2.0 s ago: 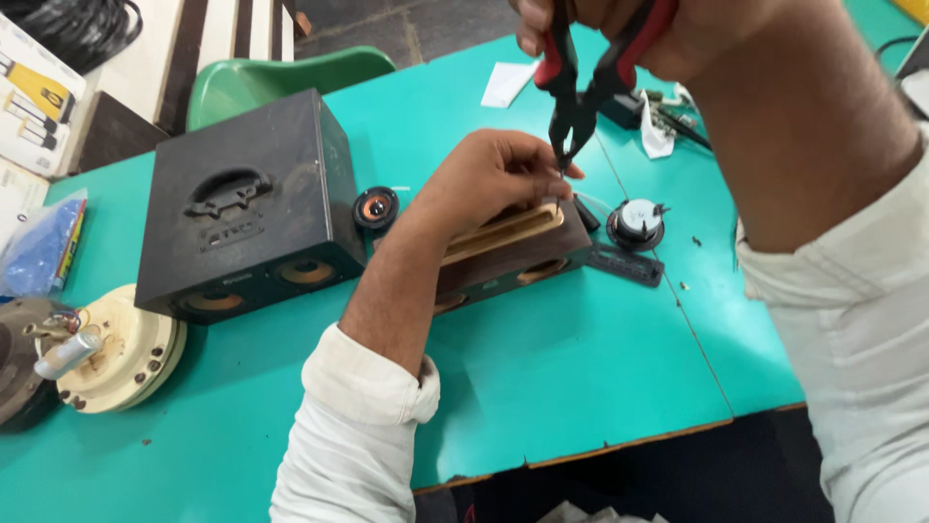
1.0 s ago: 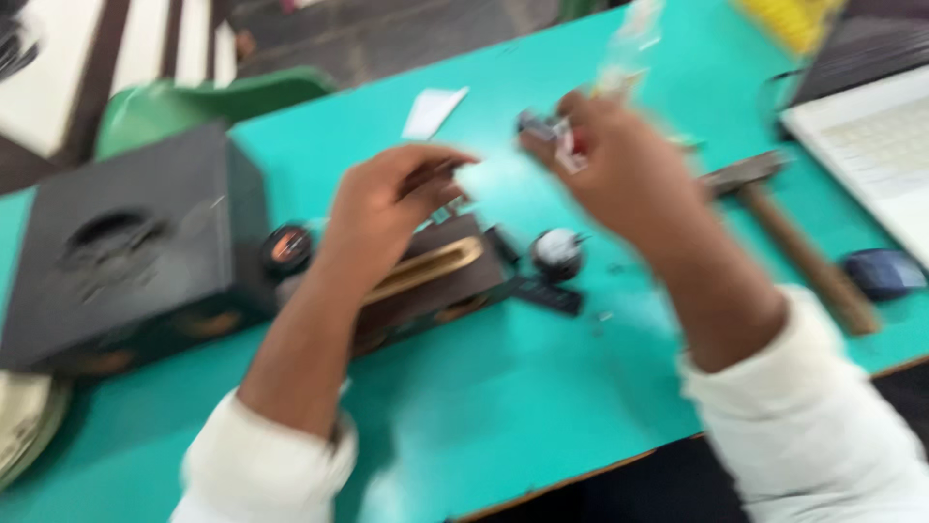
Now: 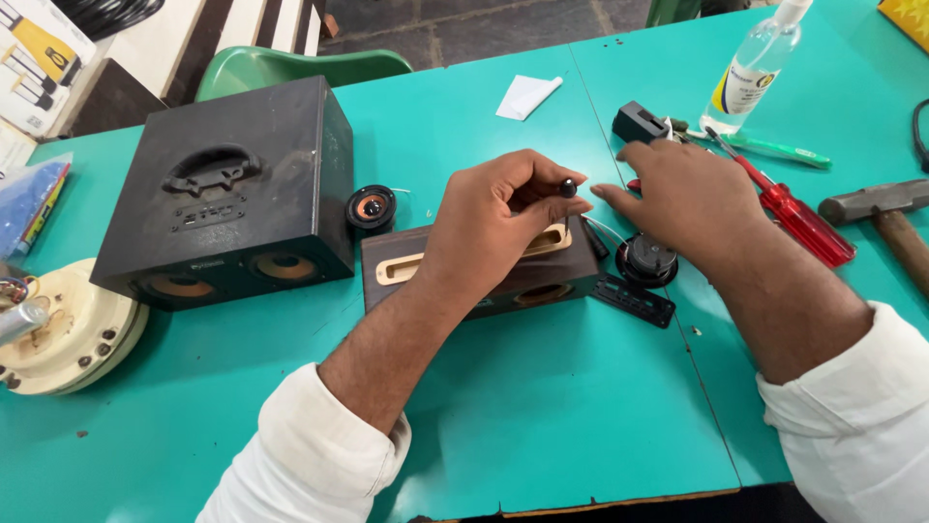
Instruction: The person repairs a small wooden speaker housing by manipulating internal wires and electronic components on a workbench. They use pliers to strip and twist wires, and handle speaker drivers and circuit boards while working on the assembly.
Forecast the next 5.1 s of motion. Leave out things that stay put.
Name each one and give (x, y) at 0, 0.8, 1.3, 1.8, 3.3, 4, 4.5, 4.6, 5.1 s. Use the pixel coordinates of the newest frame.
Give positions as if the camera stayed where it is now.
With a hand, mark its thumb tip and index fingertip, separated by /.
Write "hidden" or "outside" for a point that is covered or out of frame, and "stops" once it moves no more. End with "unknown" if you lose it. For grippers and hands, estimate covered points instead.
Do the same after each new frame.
red and black pliers: (636, 187) (768, 262) stops
small black precision screwdriver: (568, 193) (560, 213) (556, 208) (554, 212) (553, 206) (560, 198) (555, 208) stops
left hand: (579, 205)/(574, 189) (583, 213)/(548, 217) (579, 208)/(543, 217) (580, 216)/(539, 221) (574, 216)/(543, 220) (576, 218)/(536, 219) (583, 227)/(566, 213) (579, 222)/(561, 214) (581, 228)/(538, 221)
right hand: (602, 187)/(632, 157) (566, 205)/(575, 193) (562, 198)/(558, 188) (566, 199)/(563, 192) (563, 196)/(570, 184) (549, 214)/(562, 190) (573, 197)/(562, 195) (571, 198)/(563, 190) (565, 200)/(558, 195)

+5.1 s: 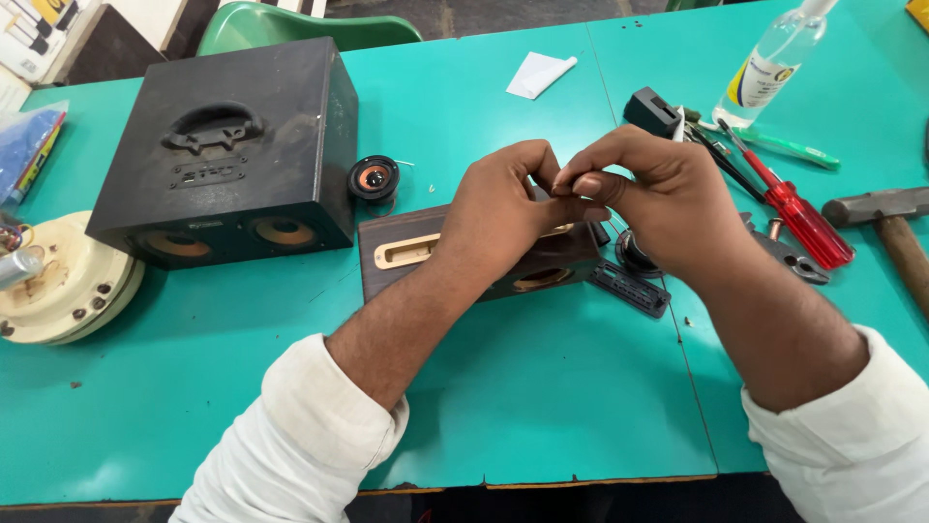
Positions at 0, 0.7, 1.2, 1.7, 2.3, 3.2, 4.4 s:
small black precision screwdriver: (563, 196) (555, 185) (557, 192) (567, 180) (567, 185) (570, 182) (532, 149)
left hand: (592, 213)/(548, 203) (582, 203)/(570, 194) (593, 210)/(550, 202) (585, 196)/(581, 185) (588, 200)/(556, 194) (585, 192)/(566, 186) (565, 156)/(539, 162)
right hand: (578, 183)/(571, 178) (588, 180)/(573, 166) (584, 187)/(571, 174) (591, 181)/(581, 159) (575, 183)/(556, 172) (581, 173)/(576, 161) (570, 227)/(568, 213)

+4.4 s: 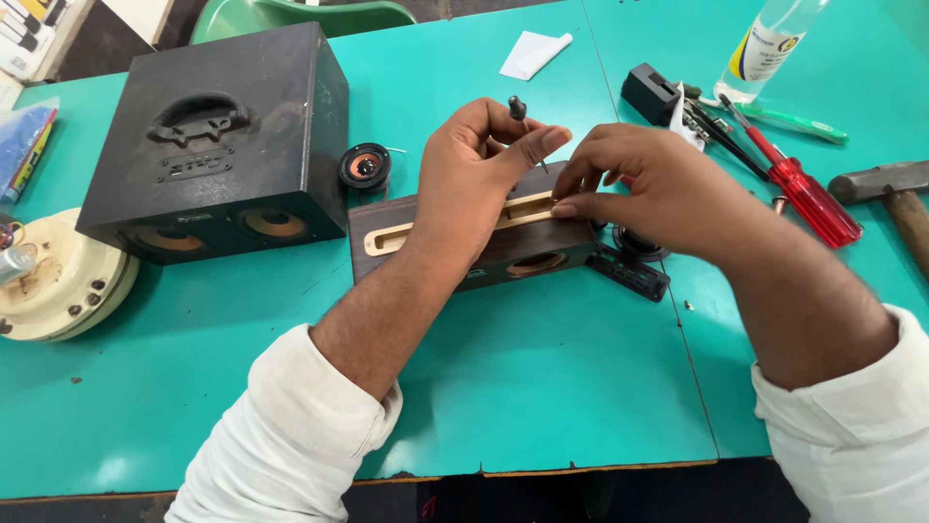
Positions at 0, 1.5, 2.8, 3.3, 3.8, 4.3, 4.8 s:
small wooden speaker housing: (476, 238) (476, 238) (588, 145) (513, 208) (490, 221) (465, 209) (463, 215)
small black precision screwdriver: (525, 128) (529, 126) (489, 64) (495, 112) (490, 127) (470, 125) (454, 103)
left hand: (560, 134)/(534, 141) (565, 132)/(539, 144) (490, 74)/(492, 100) (489, 116)/(484, 147) (480, 133)/(478, 131) (465, 135)/(444, 144) (453, 114)/(439, 135)
right hand: (567, 209)/(566, 194) (636, 149)/(638, 144) (600, 158)/(651, 90) (507, 272)/(552, 181) (467, 342)/(503, 247) (455, 413)/(410, 350) (559, 199)/(565, 166)

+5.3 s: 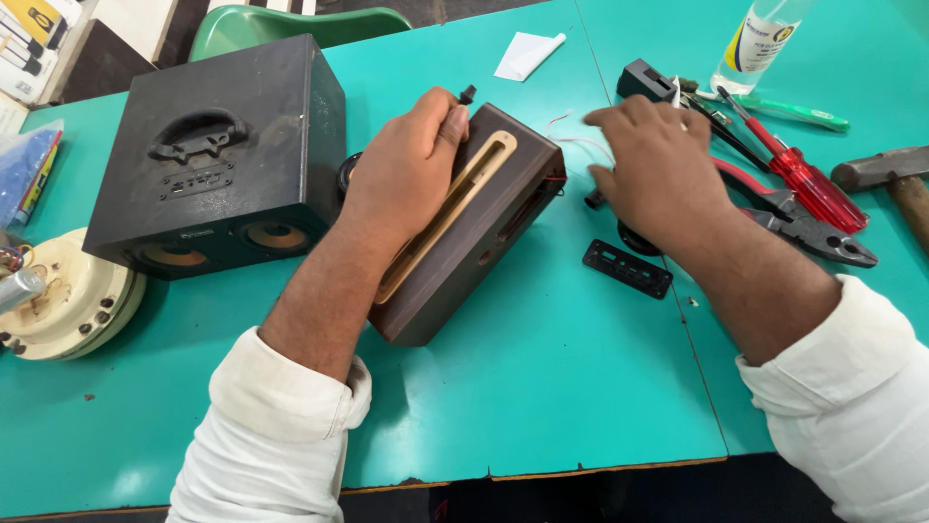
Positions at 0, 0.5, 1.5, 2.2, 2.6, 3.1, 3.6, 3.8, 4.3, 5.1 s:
small wooden speaker housing: (464, 224) (455, 220) (470, 257) (473, 273) (483, 262) (460, 256) stops
small black precision screwdriver: (464, 99) (450, 96) (495, 150) (519, 167) (507, 133) (539, 167) (543, 179) (541, 178) (541, 180) (535, 185)
left hand: (464, 109)/(452, 132) (450, 107)/(443, 126) (487, 153)/(483, 160) (526, 185)/(516, 174) (529, 155)/(519, 127) (554, 178)/(537, 170) (561, 186)/(539, 184) (554, 183)/(536, 185) (564, 193)/(526, 199) (554, 200)/(532, 202)
right hand: (593, 176)/(587, 131) (567, 182)/(569, 166) (552, 167)/(548, 151) (540, 206)/(549, 193) (546, 278)/(530, 170) (541, 283)/(547, 178) (556, 184)/(554, 156) (548, 184)/(557, 158) (541, 189)/(553, 167) (538, 172)/(539, 167)

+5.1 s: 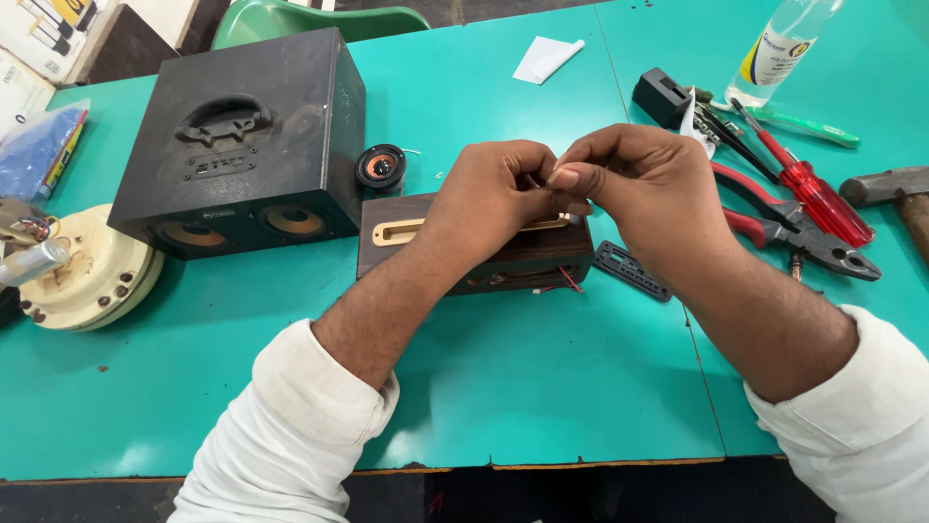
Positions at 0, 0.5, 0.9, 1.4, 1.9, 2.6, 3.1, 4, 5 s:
red and black pliers: (784, 227) (784, 227) (784, 227) (784, 227) (749, 225) (796, 69) (685, 38) (513, 60) (502, 75)
small black precision screwdriver: (559, 182) (559, 171) (568, 165) (566, 174) (566, 174) (565, 171) (568, 168) (570, 172) (568, 178)
right hand: (564, 169)/(565, 165) (568, 159)/(566, 160) (587, 146)/(575, 133) (688, 156)/(728, 144) (697, 217)/(707, 183) (892, 7)/(863, 15) outside outside/(726, 17) outside

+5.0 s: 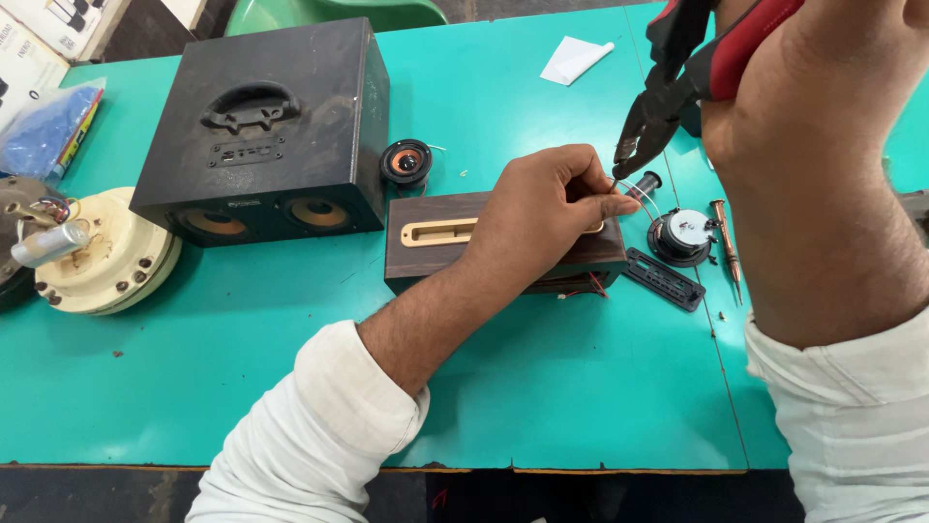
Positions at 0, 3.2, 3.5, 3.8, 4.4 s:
red and black pliers: (671, 87) hidden (633, 78) (615, 95) (648, 93)
small black precision screwdriver: (614, 183) (619, 178) (604, 175) (605, 183) (629, 145)
left hand: (635, 207)/(596, 209) (622, 137)/(663, 133) (599, 128)/(635, 114) (611, 140)/(632, 111) (639, 145)/(645, 94)

